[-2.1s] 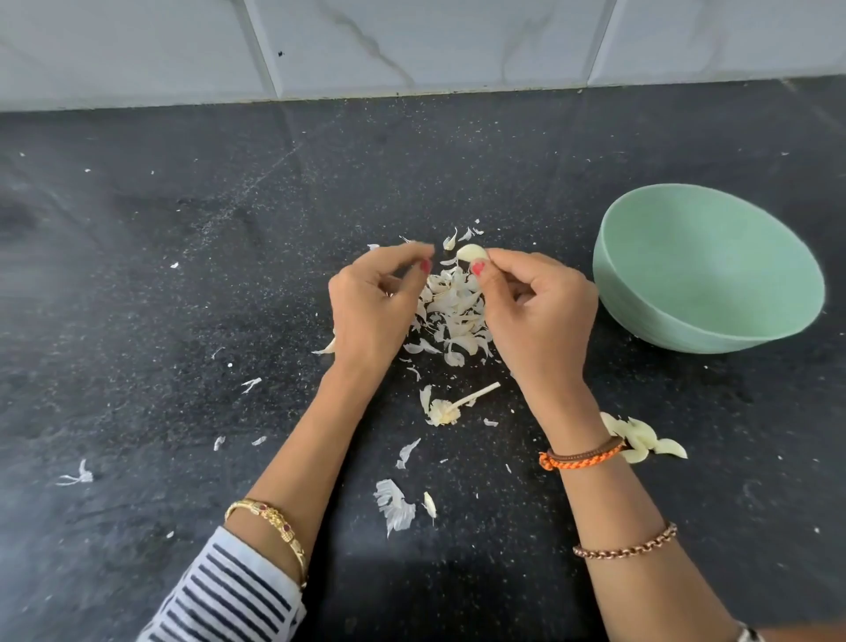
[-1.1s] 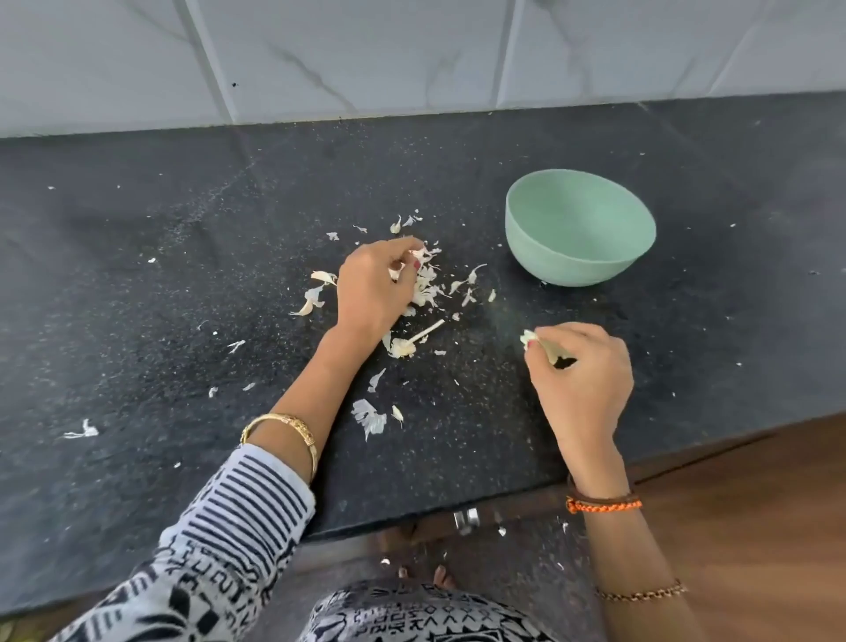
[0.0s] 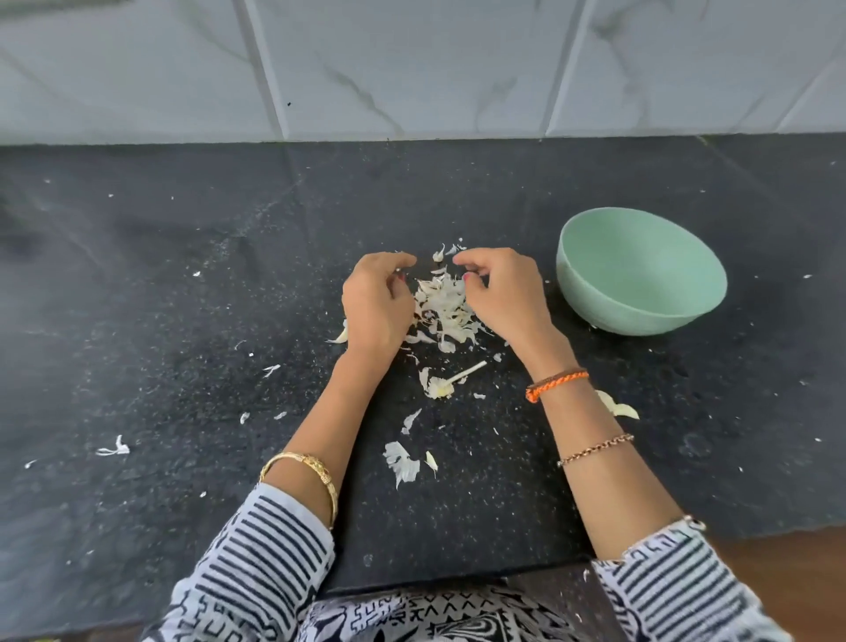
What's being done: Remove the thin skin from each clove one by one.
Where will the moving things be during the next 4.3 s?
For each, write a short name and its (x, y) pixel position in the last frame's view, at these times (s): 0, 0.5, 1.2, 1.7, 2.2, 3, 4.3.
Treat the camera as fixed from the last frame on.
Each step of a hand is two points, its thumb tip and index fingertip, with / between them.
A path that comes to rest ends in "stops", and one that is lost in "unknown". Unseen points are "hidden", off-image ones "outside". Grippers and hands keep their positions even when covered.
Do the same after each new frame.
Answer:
small garlic clove: (439, 255) (439, 258) (434, 270) (429, 270) (459, 265) (448, 273) (447, 275)
left hand: (386, 279)/(407, 255) (394, 278)/(411, 260) (422, 260)/(429, 266) (411, 257)/(418, 266) (416, 266)/(429, 253) (448, 276)/(452, 264) (442, 278)/(451, 265)
right hand: (469, 274)/(450, 253) (454, 257)/(431, 238) (442, 269)/(439, 273) (430, 260)/(424, 267) (456, 270)/(456, 253) (449, 264)/(448, 262) (453, 277)/(438, 269)

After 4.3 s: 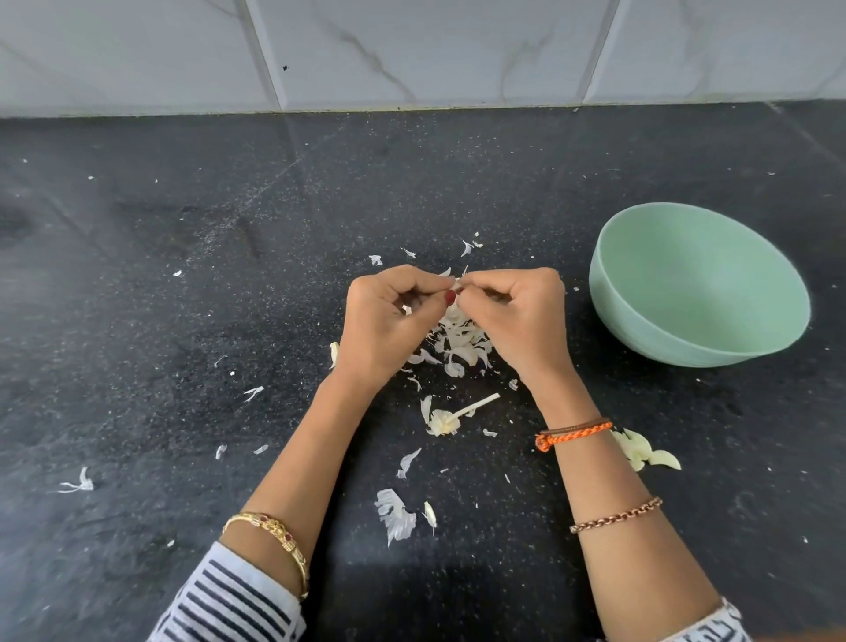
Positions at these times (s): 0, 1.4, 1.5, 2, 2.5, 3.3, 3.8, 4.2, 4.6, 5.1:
small garlic clove: (456, 286) (444, 277) (441, 280) (441, 279) (443, 288) (445, 290) (437, 285) (442, 277) (442, 279) (448, 282)
left hand: (450, 291)/(461, 278) (435, 279)/(446, 275) (433, 277)/(444, 278) (437, 275)/(439, 274) (431, 280)/(432, 284) (436, 279)/(444, 271) (430, 270)/(436, 260) (431, 268)/(437, 260) (437, 271)/(438, 259) (442, 280)/(429, 240)
right hand: (463, 288)/(445, 279) (484, 275)/(478, 302) (490, 268)/(493, 307) (450, 277)/(439, 278) (449, 284)/(446, 297) (444, 293)/(438, 305) (445, 288)/(436, 294) (447, 286)/(455, 279) (446, 281)/(438, 283) (458, 272)/(443, 283)

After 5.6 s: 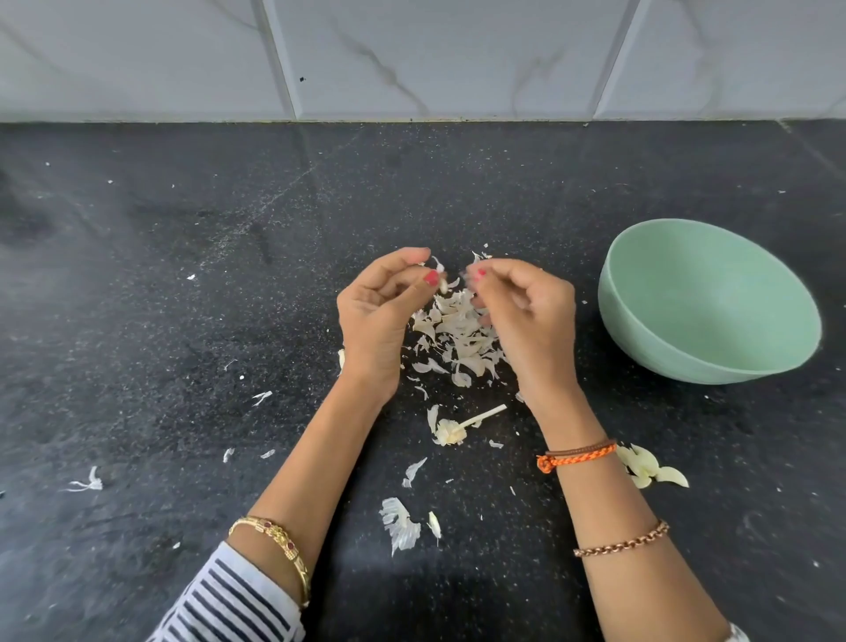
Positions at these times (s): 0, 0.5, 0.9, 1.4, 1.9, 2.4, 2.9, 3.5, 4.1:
small garlic clove: (442, 278) (441, 287) (443, 287) (457, 294) (439, 277) (445, 276) stops
left hand: (441, 277)/(430, 255) (432, 282)/(427, 276) (436, 279)/(431, 274) (452, 280)/(452, 278) (436, 277)/(426, 268) (441, 282)/(432, 270) (439, 289)/(427, 276) (444, 296)/(438, 286) (443, 275)/(424, 280)
right hand: (477, 272)/(463, 268) (448, 294)/(436, 298) (451, 293)/(441, 293) (462, 295)/(457, 313) (473, 274)/(479, 264) (454, 283)/(445, 276) (454, 289)/(446, 288) (476, 285)/(471, 311) (448, 282)/(448, 280)

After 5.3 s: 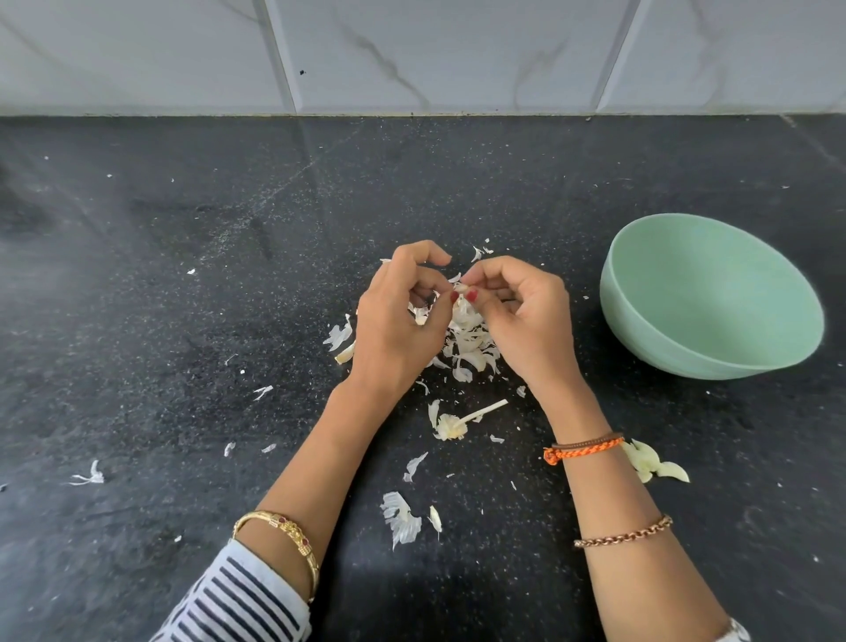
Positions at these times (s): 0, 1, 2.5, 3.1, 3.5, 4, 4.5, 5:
small garlic clove: (460, 287) (459, 285) (456, 281) (454, 276) (455, 279) (456, 278) (456, 269) (464, 283)
left hand: (450, 289)/(449, 256) (447, 288)/(414, 261) (446, 278)/(406, 251) (439, 273)/(404, 248) (446, 276)/(409, 250) (446, 275)/(411, 250) (447, 275)/(426, 258) (452, 287)/(439, 271)
right hand: (462, 286)/(457, 282) (483, 277)/(467, 285) (454, 283)/(454, 268) (464, 274)/(459, 258) (466, 277)/(455, 267) (459, 283)/(453, 271) (466, 280)/(459, 261) (467, 287)/(470, 268)

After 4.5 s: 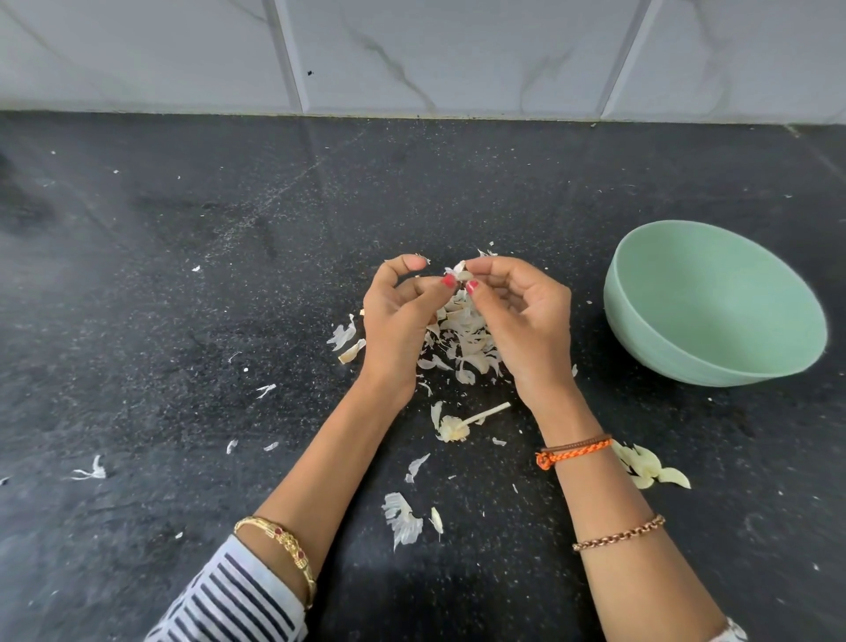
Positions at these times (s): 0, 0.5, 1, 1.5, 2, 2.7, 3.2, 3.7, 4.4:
small garlic clove: (461, 271) (469, 285) (463, 283) (463, 281) (476, 280) (484, 282) (582, 365) (613, 443) hidden
left hand: (452, 277)/(432, 260) (456, 289)/(444, 273) (449, 282)/(425, 271) (449, 280)/(431, 266) (405, 286)/(422, 273) (430, 283)/(447, 268) (446, 311)/(465, 280) (449, 333)/(473, 315) (425, 295)/(452, 277)
right hand: (471, 283)/(464, 264) (472, 290)/(476, 271) (458, 297)/(467, 270) (472, 276)/(459, 274) (477, 283)/(473, 283) (497, 276)/(482, 281) (606, 381)/(583, 348) (634, 457)/(610, 415) (548, 308)/(522, 275)

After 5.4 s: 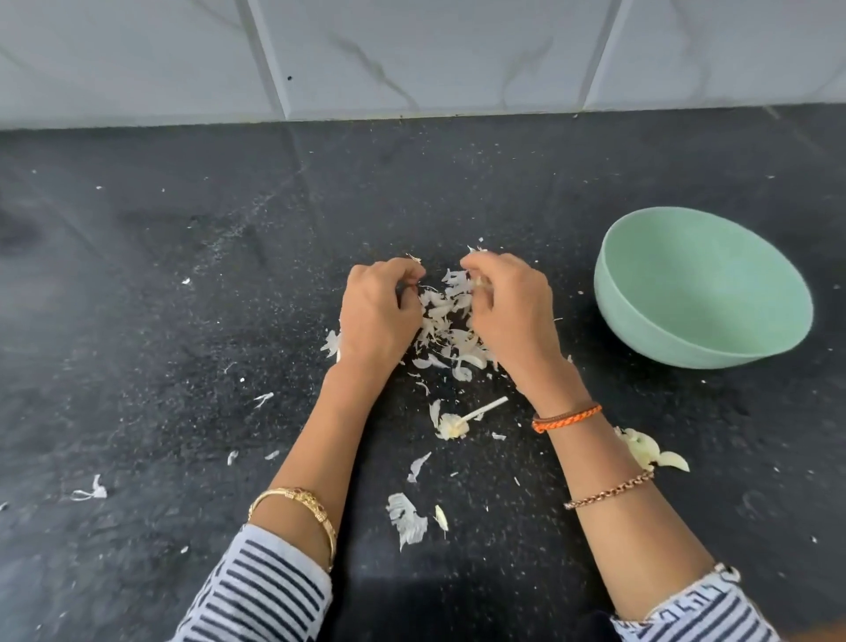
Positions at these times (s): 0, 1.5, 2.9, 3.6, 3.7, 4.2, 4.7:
left hand: (396, 288)/(417, 270) (441, 268)/(443, 250) (436, 269)/(430, 272) (437, 269)/(449, 261) (439, 266)/(447, 256) (441, 265)/(450, 257) (448, 272)/(458, 261)
right hand: (482, 283)/(463, 257) (466, 258)/(460, 256) (468, 275)/(462, 282) (455, 274)/(453, 256) (458, 274)/(455, 257) (453, 273)/(444, 255) (470, 269)/(454, 258)

